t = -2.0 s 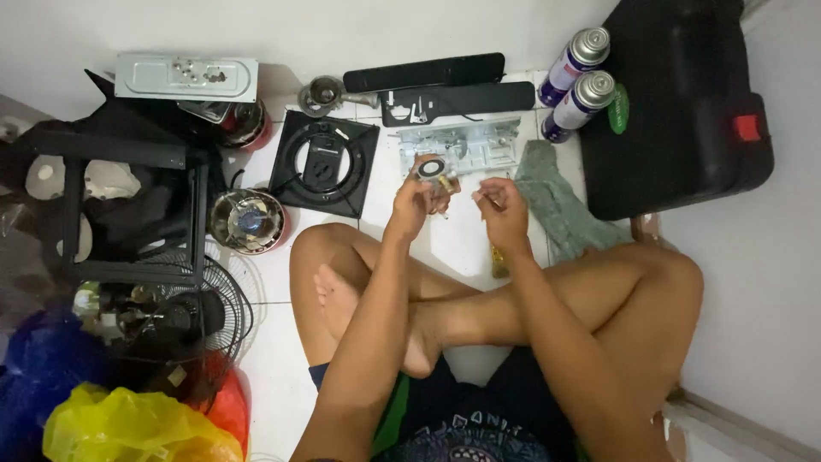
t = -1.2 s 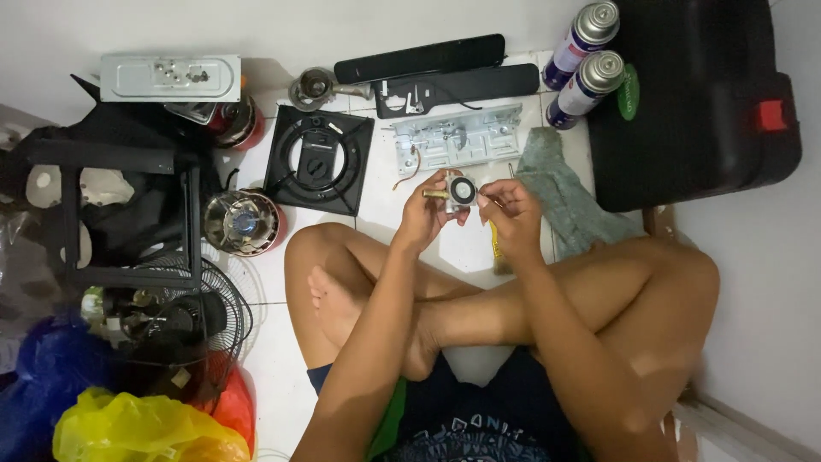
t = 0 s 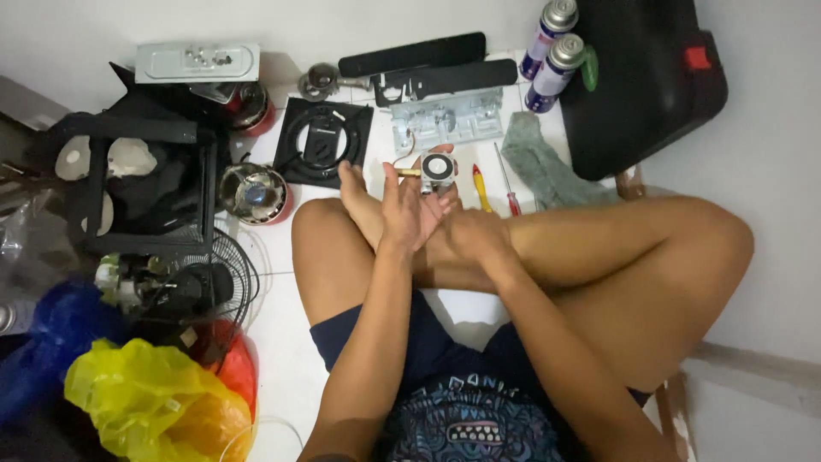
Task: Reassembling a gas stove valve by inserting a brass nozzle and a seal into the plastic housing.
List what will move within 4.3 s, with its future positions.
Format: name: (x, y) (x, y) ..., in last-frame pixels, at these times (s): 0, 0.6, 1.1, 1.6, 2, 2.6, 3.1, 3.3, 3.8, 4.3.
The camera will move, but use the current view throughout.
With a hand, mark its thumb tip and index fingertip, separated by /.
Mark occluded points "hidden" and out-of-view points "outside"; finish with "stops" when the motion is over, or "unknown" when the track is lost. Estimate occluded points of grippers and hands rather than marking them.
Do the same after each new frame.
gas valve body with brass stem: (437, 169) (424, 256) (407, 252) (424, 134) (432, 56) (442, 114) (451, 128) (456, 129) stops
small brass spring: hidden hidden hidden hidden hidden hidden (489, 120) (475, 105) (466, 120) (465, 119)
left hand: (385, 165)/(439, 151) (437, 297)/(437, 262) (421, 288)/(412, 221) (443, 167)/(427, 103) (448, 92)/(434, 28) (451, 134)/(448, 94) (459, 148)/(454, 114) (463, 149)/(461, 115) (469, 147)/(468, 115) (466, 149)/(468, 116)
right hand: (452, 226)/(461, 222) (471, 198)/(488, 192) (474, 192)/(497, 196) (455, 232)/(466, 233) (438, 227)/(451, 232) (470, 200)/(474, 195) (494, 129)/(491, 120) (477, 109)/(479, 95) (475, 118)/(477, 117) (473, 120)/(472, 120)

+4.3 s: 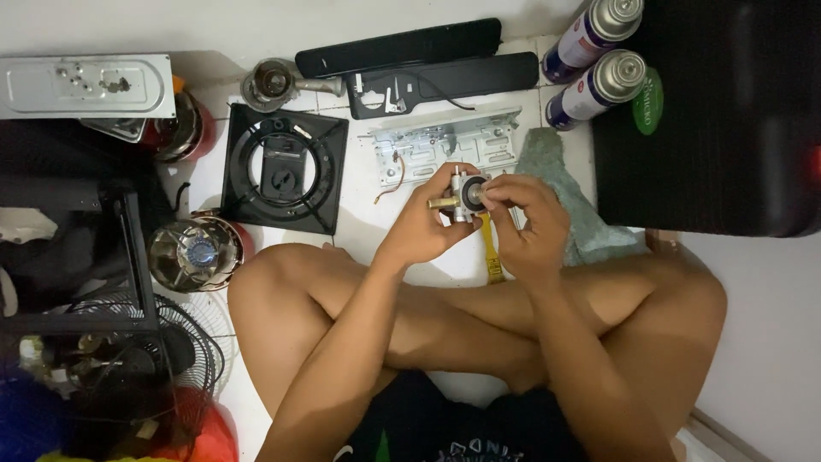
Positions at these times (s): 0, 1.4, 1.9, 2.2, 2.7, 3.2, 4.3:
gas valve body with brass stem: (467, 195) (467, 191) (445, 178) (435, 173) (435, 169) stops
small brass spring: (476, 193) (470, 190) (448, 176) (438, 171) (439, 166) stops
left hand: (474, 222)/(477, 176) (479, 226)/(474, 170) (461, 211)/(452, 155) (450, 203)/(437, 149) (450, 200)/(436, 149) (444, 193)/(429, 142) (442, 193)/(431, 144)
right hand: (487, 192)/(488, 196) (502, 194)/(510, 185) (468, 227)/(465, 219) (450, 237)/(448, 226) (413, 232)/(433, 205) (421, 227)/(433, 205) (443, 230)/(437, 220)

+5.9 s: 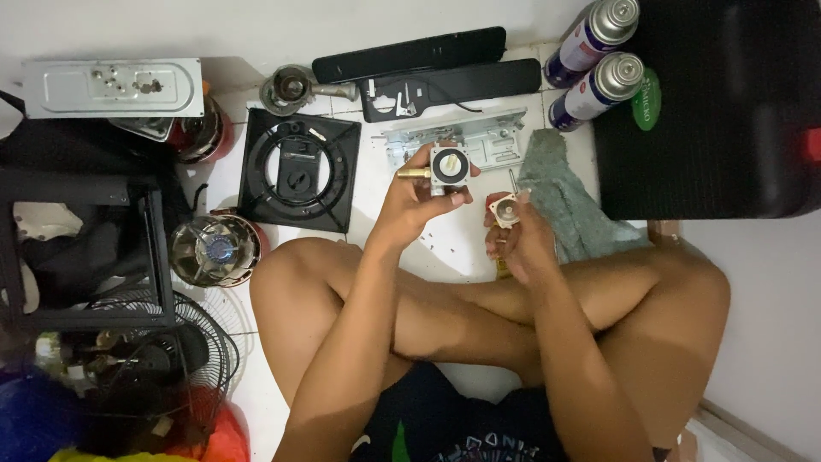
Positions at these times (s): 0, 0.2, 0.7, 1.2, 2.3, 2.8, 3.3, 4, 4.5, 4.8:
gas valve body with brass stem: (449, 167) (448, 169) (450, 171) (448, 170) (453, 189) (460, 189) (351, 157) (390, 156) stops
domed metal valve cover: (505, 212) (511, 213) (488, 229) (465, 245) (507, 239) (482, 230) (465, 223) (448, 226) stops
small brass spring: (452, 164) (451, 166) (452, 168) (451, 167) (455, 186) hidden hidden hidden hidden hidden
left hand: (462, 199)/(458, 148) (462, 200)/(459, 148) (461, 202)/(462, 151) (458, 204)/(459, 152) (465, 219)/(461, 171) (472, 217)/(471, 165) (382, 180)/(350, 128) (411, 178)/(388, 131) stops
right hand: (529, 191)/(494, 199) (548, 189)/(500, 189) (477, 216)/(459, 229) (458, 258)/(450, 228) (490, 252)/(486, 201) (480, 246)/(484, 208) (461, 236)/(464, 211) (438, 170)/(436, 164) (426, 168)/(430, 164) (425, 170)/(431, 168)

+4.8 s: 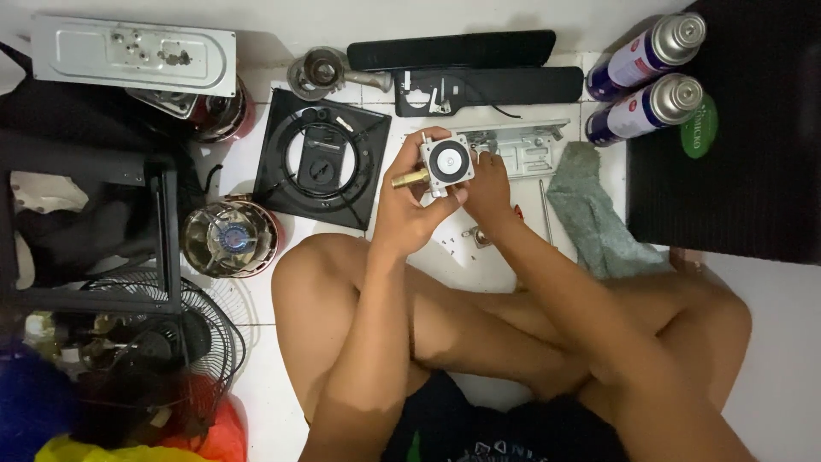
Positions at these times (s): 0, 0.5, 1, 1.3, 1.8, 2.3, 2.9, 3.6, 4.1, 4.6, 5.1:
gas valve body with brass stem: (448, 163) (460, 165) (457, 166) (462, 168) (474, 177) (474, 176) (489, 186) (495, 189) stops
small brass spring: hidden hidden hidden hidden hidden hidden (539, 185) (509, 189) stops
left hand: (464, 191)/(450, 135) (474, 195)/(462, 138) (471, 194)/(459, 136) (478, 199)/(466, 140) (491, 207)/(483, 149) (492, 208)/(484, 151) (498, 216)/(496, 160) (506, 227)/(510, 171) (511, 226)/(515, 172) (514, 225)/(516, 173) (517, 229)/(519, 174)
right hand: (456, 172)/(463, 170) (462, 173)/(470, 152) (455, 183)/(467, 184) (463, 221)/(471, 220) (468, 219)/(463, 216) (469, 223)/(463, 207) (537, 193)/(548, 180) (518, 186)/(517, 172) (516, 188)/(513, 175) (520, 190)/(518, 173) (510, 196)/(515, 176)

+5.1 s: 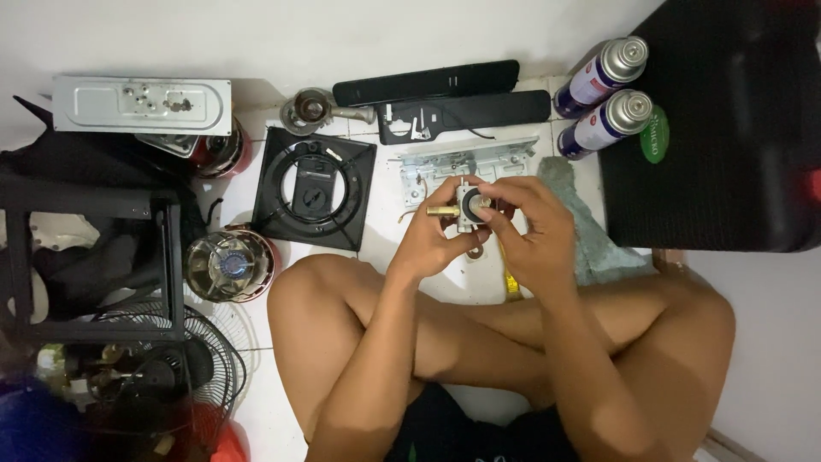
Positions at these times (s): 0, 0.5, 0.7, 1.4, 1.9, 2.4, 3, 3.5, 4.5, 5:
domed metal valve cover: (475, 250) (475, 250) (475, 250) (474, 251) (475, 247) (483, 243) (491, 243) (485, 247) (489, 239) (513, 233)
left hand: (490, 240)/(487, 189) (485, 237)/(480, 184) (482, 236)/(479, 182) (483, 236)/(479, 183) (481, 234)/(476, 182) (479, 232)/(474, 181) (477, 232)/(474, 180) (477, 231)/(476, 173) (474, 229)/(468, 161) (474, 232)/(469, 165)
right hand: (477, 209)/(480, 190) (514, 207)/(528, 182) (494, 258)/(495, 235) (467, 257)/(481, 245) (468, 252)/(476, 248) (481, 247)/(485, 241) (484, 246)/(488, 239) (479, 250)/(482, 243) (499, 236)/(504, 234) (512, 237)/(514, 216)

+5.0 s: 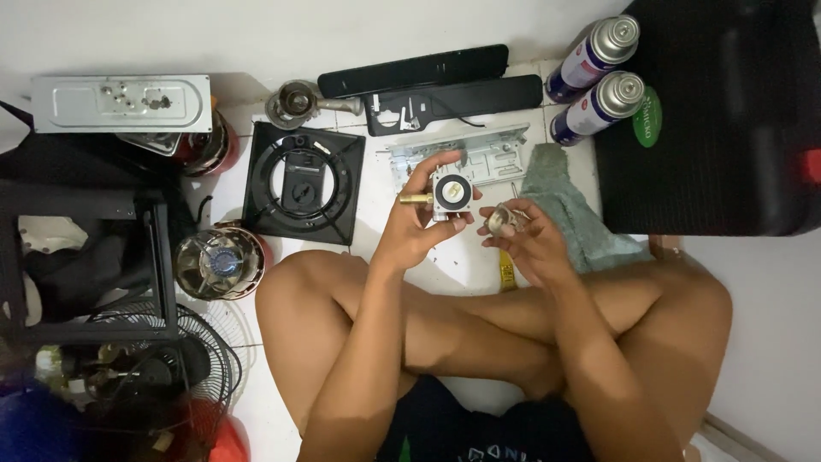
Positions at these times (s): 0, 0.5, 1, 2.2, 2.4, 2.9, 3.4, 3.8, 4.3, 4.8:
domed metal valve cover: (503, 222) (529, 206) (526, 184) (477, 188) (483, 176) (467, 197) (468, 199) stops
left hand: (464, 223)/(457, 154) (467, 227)/(461, 157) (468, 227)/(466, 158) (471, 231)/(467, 164) (470, 231)/(466, 165) (470, 230)/(467, 162) (473, 232)/(471, 164) (473, 235)/(472, 166) (471, 235)/(470, 171) (443, 231)/(470, 163)
right hand: (505, 226)/(508, 204) (529, 214)/(529, 188) (541, 191)/(522, 165) (470, 202)/(479, 171) (476, 193)/(484, 160) (460, 216)/(466, 184) (462, 217)/(465, 188) (460, 220)/(463, 188) (463, 220)/(463, 190) (455, 226)/(461, 193)

